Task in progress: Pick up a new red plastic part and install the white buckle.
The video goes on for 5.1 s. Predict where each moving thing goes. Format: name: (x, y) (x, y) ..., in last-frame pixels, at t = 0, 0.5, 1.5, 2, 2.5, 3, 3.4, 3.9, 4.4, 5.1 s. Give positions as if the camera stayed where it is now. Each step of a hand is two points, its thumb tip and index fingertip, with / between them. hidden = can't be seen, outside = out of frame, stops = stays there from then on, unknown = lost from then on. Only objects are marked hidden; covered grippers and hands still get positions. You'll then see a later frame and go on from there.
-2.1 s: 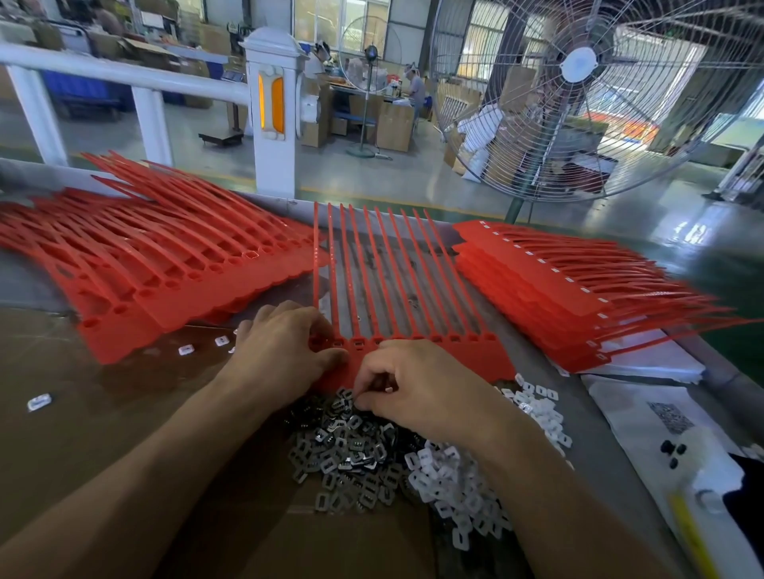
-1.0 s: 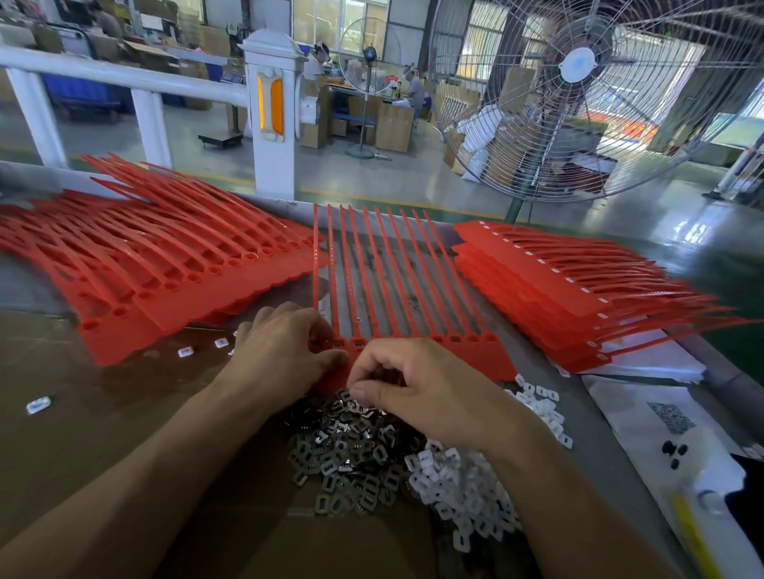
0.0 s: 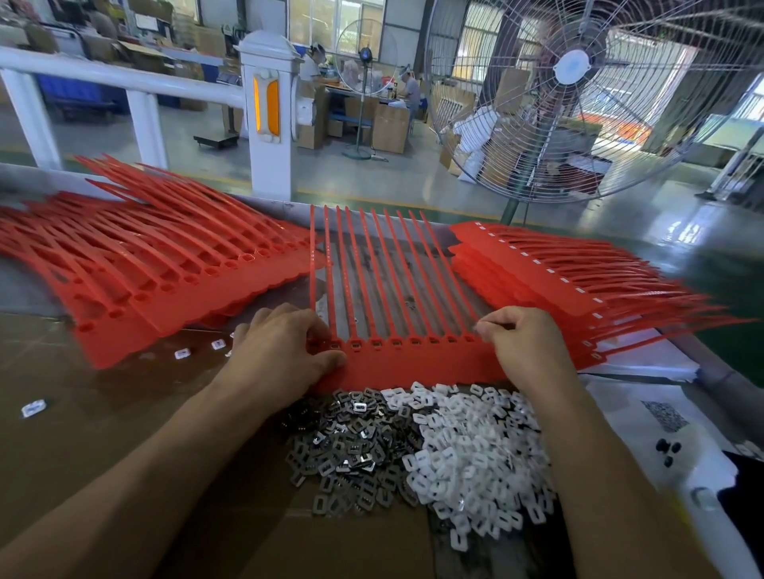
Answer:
small metal clip: hidden hidden hidden (356, 409) (390, 340) (487, 330) (484, 338) (486, 340) (486, 340) hidden
right hand: (480, 321)/(475, 325) (469, 332)/(465, 340) (400, 350)/(398, 349) (354, 405)/(354, 403) (394, 335)/(388, 334) (492, 322)/(480, 322) (490, 329)/(477, 330) (493, 330)/(485, 332) (498, 331)/(485, 333) (499, 326)/(487, 330)

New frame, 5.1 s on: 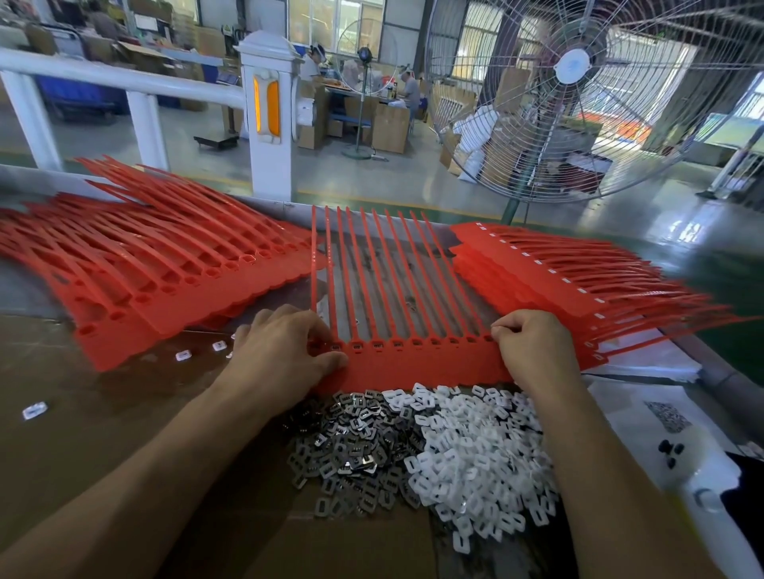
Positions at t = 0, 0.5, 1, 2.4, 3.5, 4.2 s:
left hand: (349, 348)/(335, 330) (351, 348)/(336, 330) (352, 346)/(336, 327) (387, 356)/(390, 342) (365, 331)/(365, 323) (319, 340)/(320, 336)
right hand: (501, 327)/(489, 331) (518, 336)/(506, 344) (496, 339)/(486, 342) (391, 350)/(388, 355) (400, 347)/(384, 350) (407, 336)/(392, 337)

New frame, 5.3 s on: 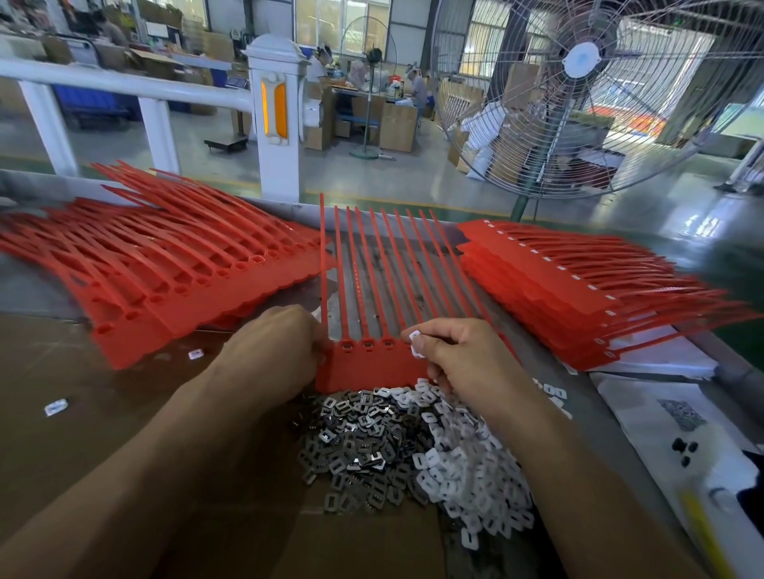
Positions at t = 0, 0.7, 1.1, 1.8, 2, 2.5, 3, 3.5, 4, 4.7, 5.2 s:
handful of white buckles: (417, 344) (404, 343) (403, 356) (400, 355) (400, 351) (432, 334) (429, 334) (428, 334) (421, 336) (406, 339) (402, 342)
left hand: (320, 349)/(338, 343) (372, 334)/(383, 321) (395, 347)/(397, 335) (392, 335)/(391, 333) (394, 340)/(393, 328) (345, 329)/(345, 323) (352, 334)/(351, 327) (345, 343)/(354, 338) (350, 345)/(355, 340) (394, 350)/(395, 330) (398, 332)/(392, 333)
right hand: (415, 332)/(402, 332) (401, 336)/(397, 338) (396, 343)/(384, 349) (393, 335)/(387, 346) (396, 334)/(388, 344) (424, 328)/(414, 320) (420, 332)/(412, 320) (418, 331)/(410, 320) (414, 334)/(406, 321) (400, 334)/(399, 325) (396, 338)/(386, 330)

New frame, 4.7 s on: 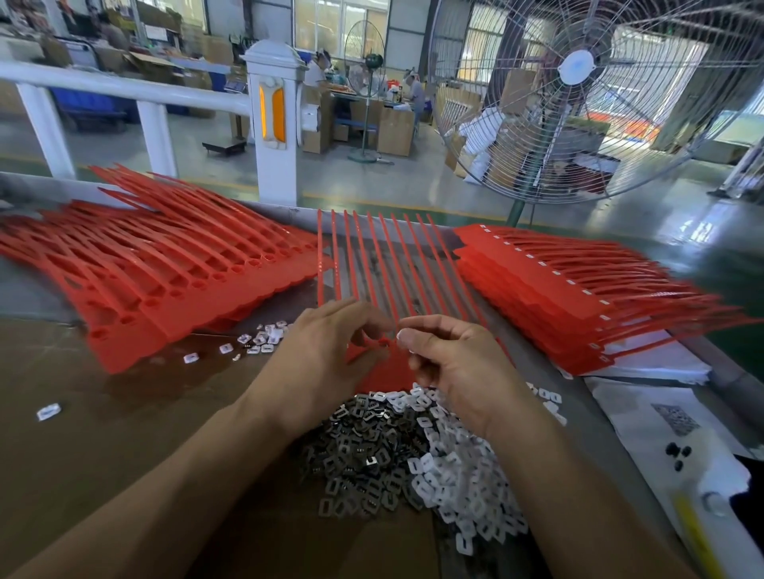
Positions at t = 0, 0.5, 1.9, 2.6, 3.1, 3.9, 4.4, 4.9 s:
handful of white buckles: (402, 343) (398, 346) (439, 334) (429, 326) (414, 338) (403, 349) (408, 345) (404, 335)
left hand: (390, 354)/(390, 333) (394, 336)/(388, 337) (366, 339)/(366, 325) (367, 345)/(375, 338) (370, 340)/(373, 331) (396, 342)/(395, 336) (393, 344)/(392, 339) (396, 341)/(395, 327)
right hand: (396, 338)/(395, 328) (392, 342)/(382, 334) (439, 347)/(424, 328) (427, 328)/(419, 316) (411, 334)/(407, 325) (396, 338)/(387, 331) (399, 337)/(392, 332) (402, 332)/(397, 329)

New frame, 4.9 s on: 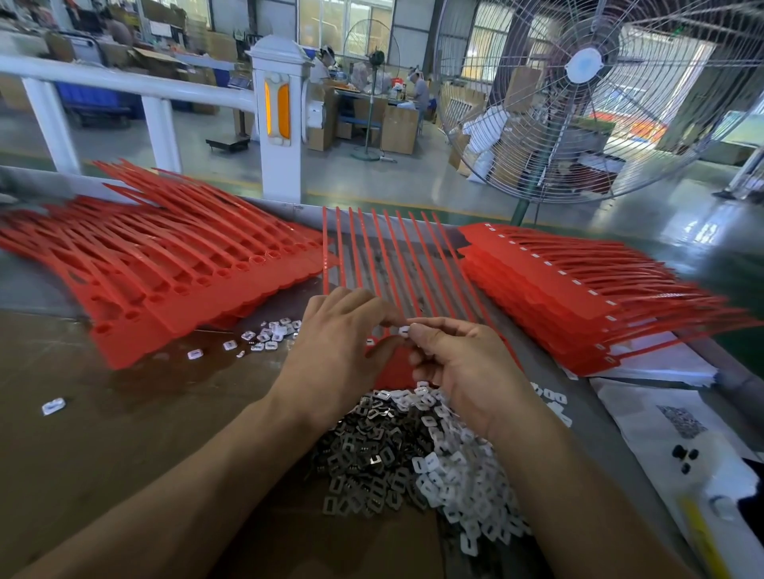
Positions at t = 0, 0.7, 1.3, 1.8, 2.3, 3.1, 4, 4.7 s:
handful of white buckles: (408, 334) (438, 338) (434, 342) (437, 342) (433, 335) (421, 345) (430, 332) (426, 325)
white plastic buckle: (403, 331) (384, 339) (387, 344) (389, 347) hidden hidden (388, 345) (388, 345)
left hand: (400, 340)/(400, 326) (384, 334)/(382, 329) (391, 336)/(382, 332) (384, 340)/(389, 334) (387, 342)/(397, 342) (413, 347)/(419, 336) (376, 327)/(370, 332) (379, 335)/(372, 338)
right hand: (406, 331)/(401, 328) (432, 324)/(416, 321) (426, 323)/(411, 320) (426, 324)/(411, 320) (433, 343)/(416, 324) (418, 330)/(413, 319) (439, 323)/(422, 318) (431, 327)/(416, 316)

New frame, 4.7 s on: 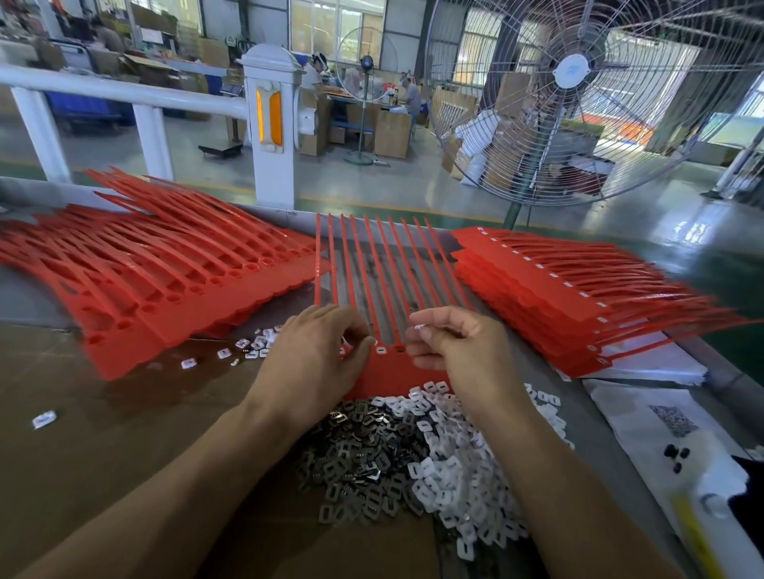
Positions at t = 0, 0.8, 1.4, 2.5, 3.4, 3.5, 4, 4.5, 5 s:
white plastic buckle: (419, 327) (414, 339) (403, 350) stops
white plastic buckle: hidden hidden hidden hidden (426, 332) (433, 336) (423, 347) stops
left hand: (374, 340)/(366, 343) (371, 349)/(364, 350) (371, 352)/(363, 356) (372, 343)/(364, 347) (365, 334)/(365, 339) (366, 341)/(366, 339) (369, 357)/(369, 341) stops
right hand: (425, 331)/(411, 321) (414, 334)/(409, 325) (406, 344)/(396, 335) (415, 347)/(399, 338) (430, 324)/(429, 334) (437, 326)/(435, 337) (427, 331)/(426, 343) stops

